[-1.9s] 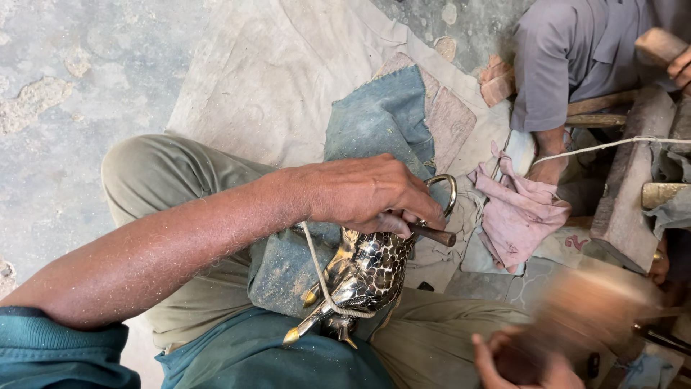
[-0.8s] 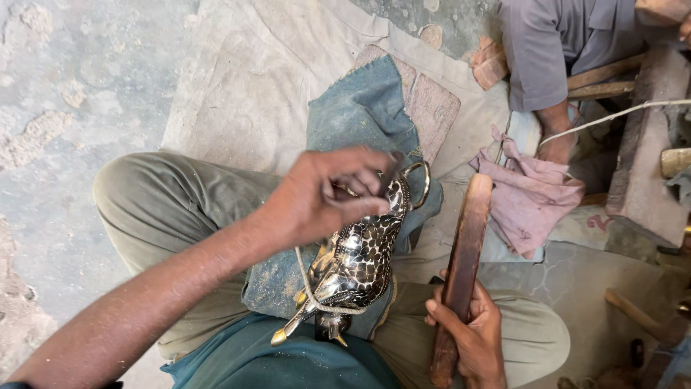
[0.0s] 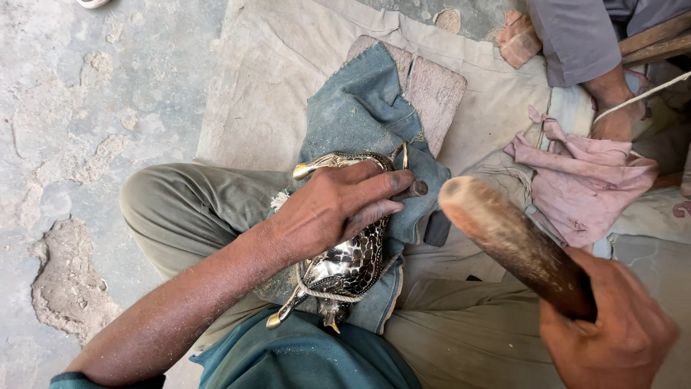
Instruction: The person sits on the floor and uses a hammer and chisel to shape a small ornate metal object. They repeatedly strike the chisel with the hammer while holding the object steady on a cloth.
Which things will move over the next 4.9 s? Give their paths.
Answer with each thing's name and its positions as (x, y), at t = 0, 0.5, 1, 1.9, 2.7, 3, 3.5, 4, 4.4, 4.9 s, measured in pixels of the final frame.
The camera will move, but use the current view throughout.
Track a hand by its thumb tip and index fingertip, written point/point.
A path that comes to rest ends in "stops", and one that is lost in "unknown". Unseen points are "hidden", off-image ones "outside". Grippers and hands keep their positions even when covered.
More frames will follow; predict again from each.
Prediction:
metal chisel: (411, 190) (405, 197) (418, 200) (442, 225) (448, 229) (448, 229) (449, 231) (451, 231) (441, 223) (433, 214)
wooden mallet stick: (524, 251) (515, 239) (513, 234) (537, 280) (476, 286) (496, 285) (545, 294) (583, 327) (544, 270) (554, 242)
left hand: (397, 214)/(413, 180) (390, 215)/(404, 184) (399, 219)/(413, 187) (421, 231)/(446, 210) (428, 238)/(449, 216) (423, 240)/(452, 221) (424, 236)/(456, 219) (425, 236)/(457, 217) (424, 239)/(440, 210) (422, 234)/(436, 201)
right hand: (552, 293)/(573, 262) (548, 284)/(566, 234) (546, 278)/(565, 245) (480, 330)/(510, 299) (458, 346)/(481, 308) (472, 338)/(496, 313) (491, 319)/(517, 296) (499, 324)/(529, 308) (485, 318)/(504, 277) (527, 288)/(547, 264)

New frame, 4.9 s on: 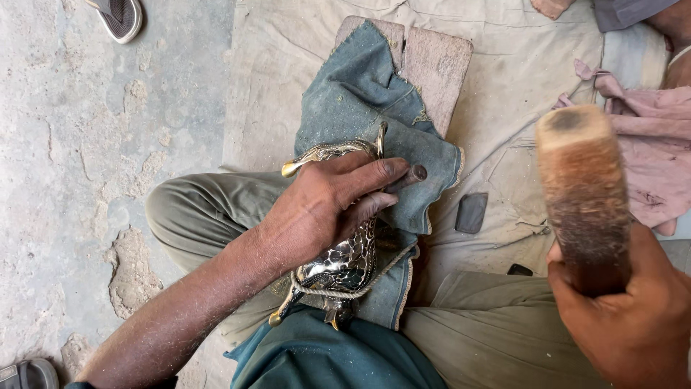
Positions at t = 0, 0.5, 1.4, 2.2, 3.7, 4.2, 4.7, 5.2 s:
metal chisel: (404, 180) (409, 181) (415, 185) (416, 189) (408, 185) (408, 181) (399, 189) (404, 187)
wooden mallet stick: (585, 203) (563, 192) (496, 196) (630, 206) (617, 243) (618, 250) (630, 224) (608, 208)
left hand: (393, 205)/(406, 165) (393, 203)/(412, 164) (396, 207)/(418, 169) (399, 207)/(421, 172) (391, 205)/(408, 171) (390, 200)/(414, 164) (389, 208)/(407, 178) (390, 206)/(414, 173)
right hand: (551, 262)/(576, 231) (547, 255)/(564, 221) (535, 259)/(544, 223) (520, 239)/(548, 222) (521, 264)/(560, 218) (553, 239)/(602, 215) (556, 264)/(601, 230) (531, 291)/(569, 259)

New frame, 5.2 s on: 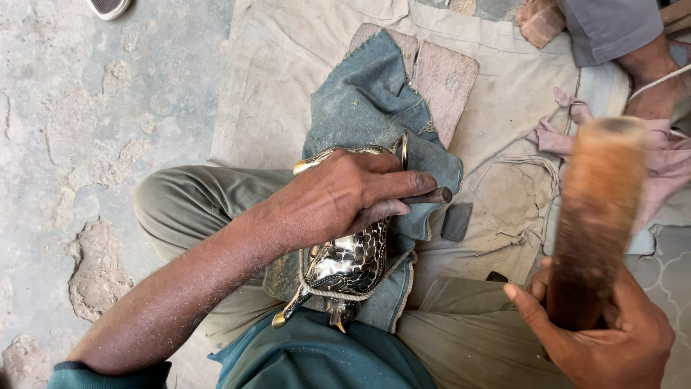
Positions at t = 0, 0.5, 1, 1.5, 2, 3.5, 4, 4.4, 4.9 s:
metal chisel: (423, 198) (428, 202) (430, 203) (378, 175) (440, 210) (415, 182) (419, 184) (422, 183) (420, 170)
wooden mallet stick: (594, 227) (574, 228) (503, 234) (620, 247) (609, 283) (622, 226) (568, 243) (659, 274) (528, 200)
left hand: (409, 215)/(432, 185) (411, 216)/(440, 189) (407, 217)/(439, 192) (383, 202)/(369, 184) (417, 199)/(459, 195) (406, 205)/(419, 163) (409, 207)/(428, 168) (413, 203)/(431, 167) (412, 200)/(429, 159)
right hand: (522, 298)/(558, 271) (511, 289)/(541, 270) (499, 293)/(523, 269) (545, 284)/(588, 236) (491, 328)/(539, 295) (552, 290)/(576, 261) (571, 287)/(597, 238) (574, 272)/(596, 244) (550, 252)/(574, 215)

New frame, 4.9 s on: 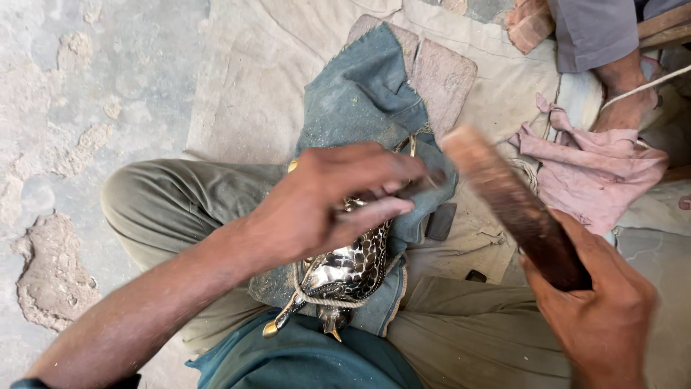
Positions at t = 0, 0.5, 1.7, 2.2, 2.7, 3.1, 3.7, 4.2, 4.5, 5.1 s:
metal chisel: (423, 182) (352, 147) (418, 152) (424, 154) (424, 152) (424, 150) (432, 151) (427, 146) (430, 152) (431, 146)
wooden mallet stick: (518, 211) (541, 195) (660, 177) (585, 169) (642, 155) (654, 141) (634, 143) (680, 191) (616, 153) (666, 191)
left hand: (414, 212)/(433, 171) (354, 183)/(357, 135) (408, 184)/(433, 126) (404, 185)/(432, 132) (412, 184)/(438, 132) (412, 184)/(439, 128) (410, 183)/(436, 137) (414, 179)/(440, 126) (412, 181)/(441, 134) (414, 180)/(439, 128)
right hand: (537, 262)/(562, 228) (490, 241)/(512, 216) (558, 227)/(588, 191) (614, 235)/(624, 190) (605, 239)/(625, 209) (603, 226)/(621, 194) (602, 226)/(625, 192) (598, 223)/(636, 180) (605, 229)/(626, 180) (594, 215)/(631, 173)

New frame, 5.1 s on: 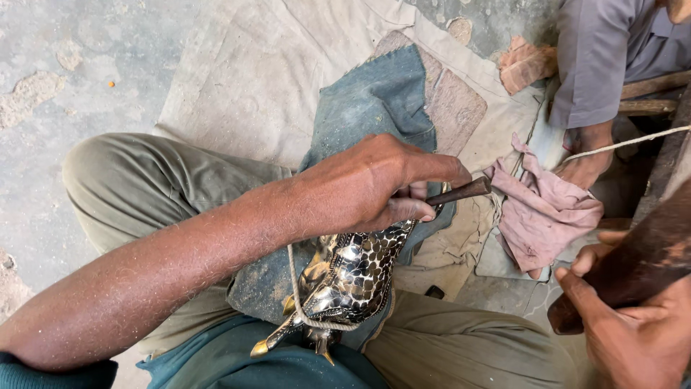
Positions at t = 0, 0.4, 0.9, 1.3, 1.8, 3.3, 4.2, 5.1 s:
metal chisel: (457, 193) (454, 192) (456, 195) (456, 193) (456, 193) (456, 180) (459, 200) (195, 141)
wooden mallet stick: (632, 263) (567, 216) (562, 231) (555, 233) (602, 213) (584, 214) (634, 303) (568, 229)
left hand: (434, 222)/(468, 179) (429, 216)/(464, 182) (434, 222)/(470, 179) (432, 219)/(464, 186) (432, 218)/(465, 180) (431, 211)/(460, 165) (432, 218)/(467, 184) (197, 147)/(192, 137)
right hand: (569, 271)/(606, 241) (572, 281)/(589, 248) (574, 289)/(588, 245) (567, 294)/(574, 252) (550, 282)/(573, 257) (568, 269)/(577, 239) (601, 283)/(681, 262) (497, 262)/(527, 231)

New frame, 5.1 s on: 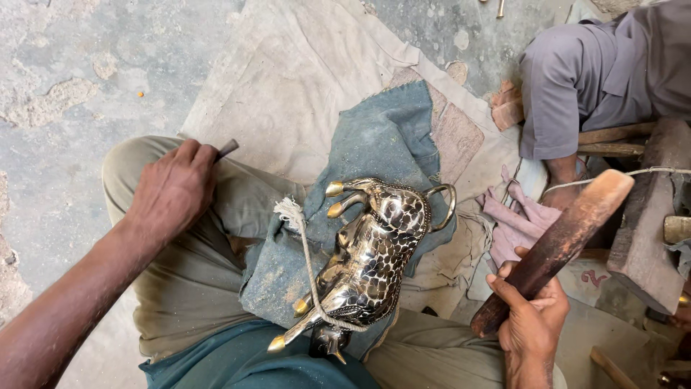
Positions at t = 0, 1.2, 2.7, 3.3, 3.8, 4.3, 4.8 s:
metal chisel: (223, 151) (409, 146) (421, 166) (423, 168) stops
wooden mallet stick: (554, 251) (611, 209) (634, 119) (544, 154) (603, 141) (539, 202) (608, 178)
left hand: (225, 157)/(220, 147) (408, 169)/(431, 133) (413, 197)/(423, 152) (411, 201)/(431, 156) (409, 202)/(430, 158) (408, 203)/(428, 162) (408, 201)/(431, 157)
right hand: (491, 280)/(517, 253) (520, 255)/(548, 216) (592, 221)/(611, 193) (560, 227)/(563, 177) (557, 225)/(585, 189) (560, 258)/(552, 205) (581, 258)/(586, 243)

